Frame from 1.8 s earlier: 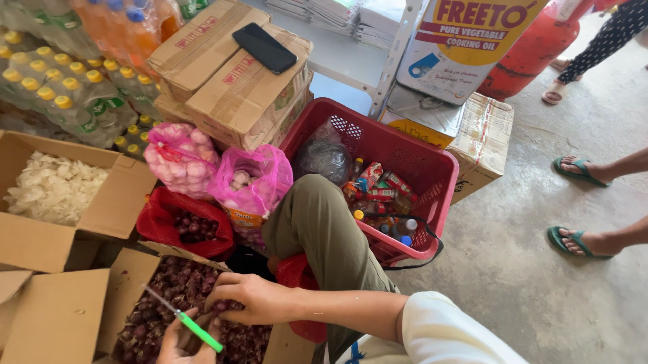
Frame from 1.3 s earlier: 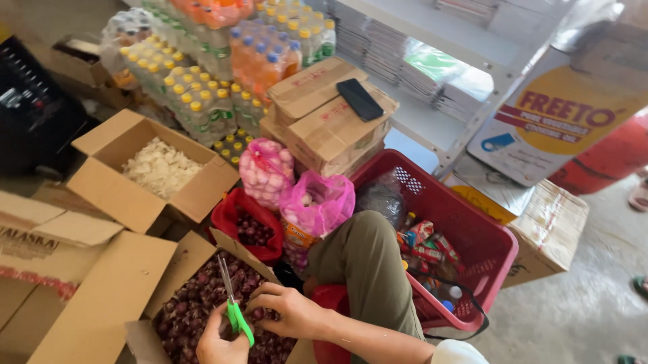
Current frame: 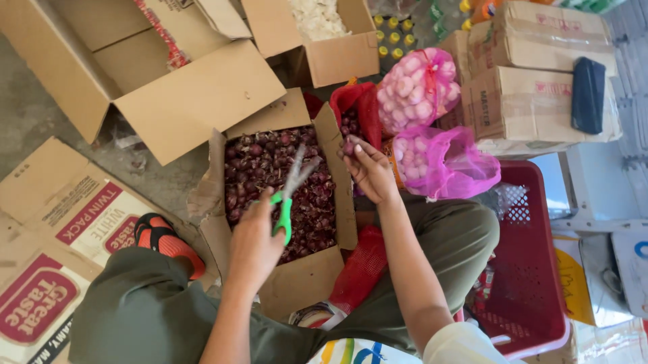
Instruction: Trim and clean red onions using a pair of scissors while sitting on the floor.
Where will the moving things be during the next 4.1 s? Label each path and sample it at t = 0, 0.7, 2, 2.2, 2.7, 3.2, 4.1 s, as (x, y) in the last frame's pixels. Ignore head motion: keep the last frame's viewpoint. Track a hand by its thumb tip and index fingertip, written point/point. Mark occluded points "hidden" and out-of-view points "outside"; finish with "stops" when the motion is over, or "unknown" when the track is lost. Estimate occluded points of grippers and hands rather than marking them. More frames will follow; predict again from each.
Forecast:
green-handled scissors: (287, 197) (310, 204) (243, 183) (235, 185) (261, 183) (302, 195) (300, 193)
small red onion: (350, 148) (337, 185) hidden hidden hidden hidden hidden
small red onion: hidden hidden hidden hidden (311, 188) (328, 174) (324, 172)
left hand: (284, 220)/(270, 183) (304, 235)/(299, 196) (267, 205)/(254, 183) (261, 206)/(247, 183) (275, 208)/(264, 191) (298, 228)/(284, 193) (294, 227)/(280, 186)
right hand: (360, 147)/(351, 137) (327, 189)/(340, 168) (291, 201)/(276, 178) (309, 198)/(312, 188) (311, 187)/(307, 179) (332, 172)/(329, 158) (334, 168)/(321, 157)

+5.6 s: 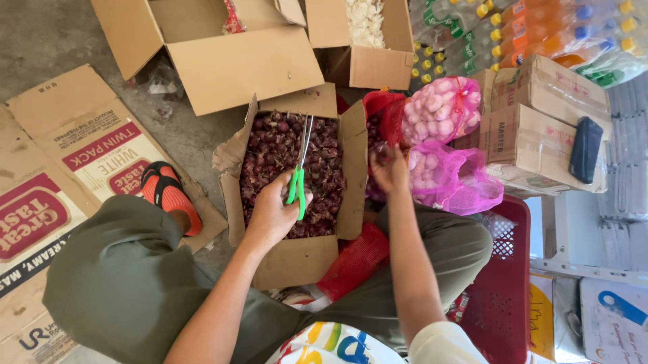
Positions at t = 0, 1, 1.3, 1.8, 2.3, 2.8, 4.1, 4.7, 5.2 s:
green-handled scissors: (300, 170) (300, 169) (314, 180) (316, 181) (318, 181) (320, 181) (296, 158) (321, 174) (327, 186)
small red onion: hidden hidden (337, 164) (338, 163) (336, 164) (341, 170) (325, 182) (349, 162) (347, 175)
left hand: (311, 195)/(303, 177) (306, 194)/(292, 170) (306, 207)/(300, 177) (310, 213)/(303, 179) (311, 210)/(314, 191) (313, 214)/(303, 172) (318, 188)/(309, 166) (320, 203)/(317, 175) (322, 216)/(326, 189)
right hand: (396, 143)/(382, 142) (308, 187)/(304, 176) (344, 166)/(338, 152) (342, 168)/(342, 156) (339, 171)/(341, 159) (345, 170)/(347, 159) (326, 185)/(326, 178) (347, 173)/(349, 155) (343, 182)/(344, 172)

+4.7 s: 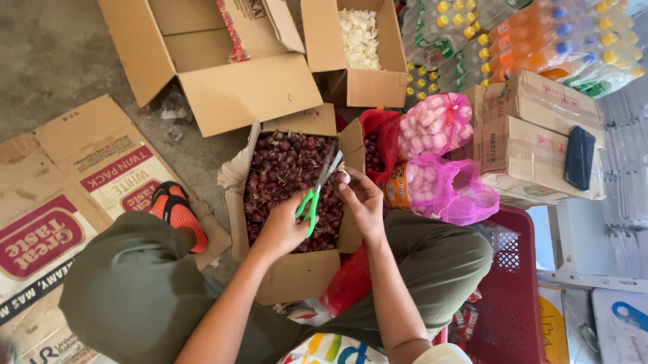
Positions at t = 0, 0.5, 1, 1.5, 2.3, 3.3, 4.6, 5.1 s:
green-handled scissors: (317, 188) (323, 200) (295, 180) (287, 177) (324, 204) (275, 167) (322, 197) (321, 197)
small red onion: (343, 177) (341, 189) (311, 198) (311, 201) (343, 189) hidden hidden hidden
left hand: (316, 216)/(313, 190) (318, 228)/(322, 203) (316, 209)/(307, 187) (302, 196)/(304, 189) (312, 229)/(319, 202) (291, 193)/(275, 170) (312, 221)/(318, 202) (312, 221)/(317, 196)
right hand: (341, 187)/(343, 171) (338, 196)/(338, 186) (319, 212)/(320, 191) (322, 208)/(325, 192) (340, 197)/(345, 182) (292, 207)/(290, 201) (344, 187)/(342, 172) (351, 184)/(346, 169)

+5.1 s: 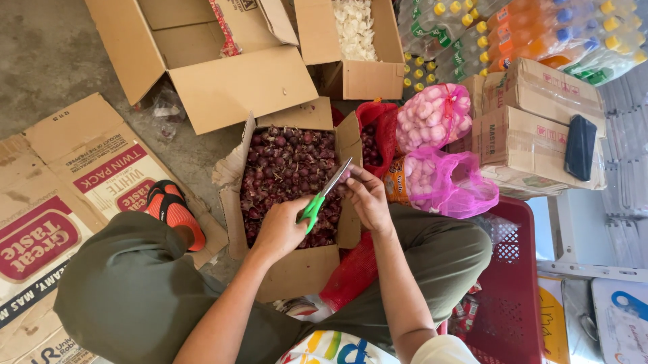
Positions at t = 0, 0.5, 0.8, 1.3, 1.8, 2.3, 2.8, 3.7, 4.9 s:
green-handled scissors: (322, 195) (325, 193) (324, 195) (320, 195) (319, 206) (325, 211) (333, 219) (252, 167) (262, 163)
small red onion: (344, 176) (347, 178) (343, 186) (348, 177) (352, 176) (350, 194) (348, 205) hidden hidden
left hand: (313, 220)/(318, 194) (316, 224)/(311, 184) (312, 224)/(312, 186) (322, 225)/(321, 198) (309, 233)/(310, 199) (309, 236)/(318, 205) (326, 246)/(333, 229) (274, 197)/(268, 172) (279, 189)/(267, 166)
right hand: (352, 181)/(347, 167) (359, 176)/(349, 178) (355, 178)/(342, 179) (348, 185)/(351, 168) (356, 182)/(360, 171) (350, 201)/(348, 183) (353, 206)/(343, 197) (360, 145)/(369, 130) (298, 178)/(297, 159)

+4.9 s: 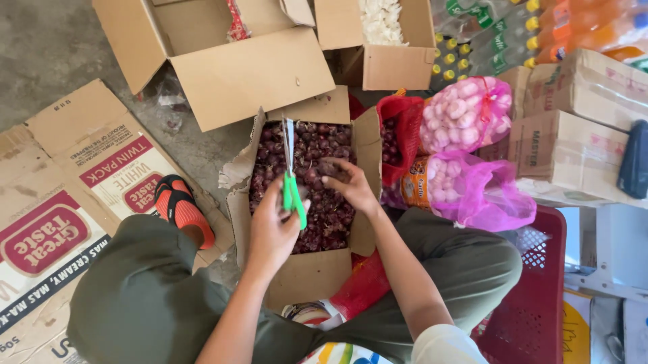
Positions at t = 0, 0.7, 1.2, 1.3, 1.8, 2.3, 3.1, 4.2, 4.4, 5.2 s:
green-handled scissors: (290, 175) (328, 183) (325, 184) (325, 185) (327, 186) (331, 187) (347, 204) (357, 214) (342, 199) (378, 260)
large dark red onion: (328, 169) (365, 202) (349, 211) (350, 212) (346, 217) (348, 212) (358, 212) (359, 220) (351, 211) (485, 219)
limp red mesh bag: (364, 285) (364, 285) (364, 285) (364, 285) (364, 285) (364, 285) (364, 285) (364, 285) (364, 285) (395, 276)
left hand: (308, 205)/(295, 178) (337, 219)/(335, 189) (339, 219)/(332, 194) (341, 220)/(334, 194) (339, 222)/(335, 196) (346, 225)/(338, 193) (359, 229)/(347, 198) (363, 235)/(358, 204) (359, 228)/(347, 197) (383, 282)/(368, 252)
right hand: (325, 181)/(325, 160) (380, 209)/(366, 185) (357, 222)/(358, 204) (356, 225)/(359, 207) (357, 225)/(356, 213) (359, 219)/(356, 205) (370, 212)/(361, 198) (362, 211)/(357, 206) (362, 209)/(352, 204) (503, 226)/(480, 213)

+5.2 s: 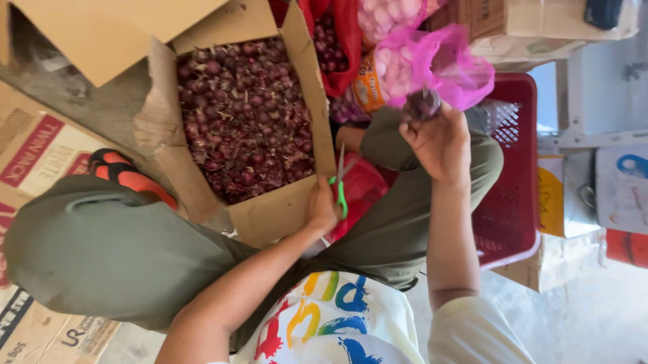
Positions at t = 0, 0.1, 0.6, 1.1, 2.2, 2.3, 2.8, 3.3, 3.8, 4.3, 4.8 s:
green-handled scissors: (339, 182) (333, 161) (325, 137) (193, 126) (268, 149) (281, 154) (279, 153) (278, 153) (274, 148) (278, 153) (279, 154)
large dark red onion: (423, 104) (415, 142) hidden hidden hidden hidden hidden hidden hidden hidden hidden
small red onion: hidden hidden hidden hidden (308, 105) (314, 108) (302, 123) (297, 136) (304, 126) (298, 131) (298, 132)
limp red mesh bag: (359, 192) (354, 191) (343, 184) (335, 210) stops
left hand: (349, 202)/(327, 176) (335, 185)/(325, 167) (338, 165)/(323, 146) (240, 139)/(224, 131) (288, 179)/(263, 150) (295, 184)/(269, 151) (290, 183)/(263, 144) (275, 185)/(263, 144) (274, 179)/(266, 146) (281, 181)/(271, 147) (284, 180)/(273, 150)
right hand: (443, 107)/(418, 99) (430, 138)/(408, 131) (358, 179)/(367, 171) (349, 171)/(353, 164) (316, 117)/(311, 96) (322, 116)/(318, 97) (311, 133)/(307, 109) (301, 148)/(297, 123) (315, 133)/(306, 113) (301, 144)/(303, 123) (295, 146)/(303, 125)

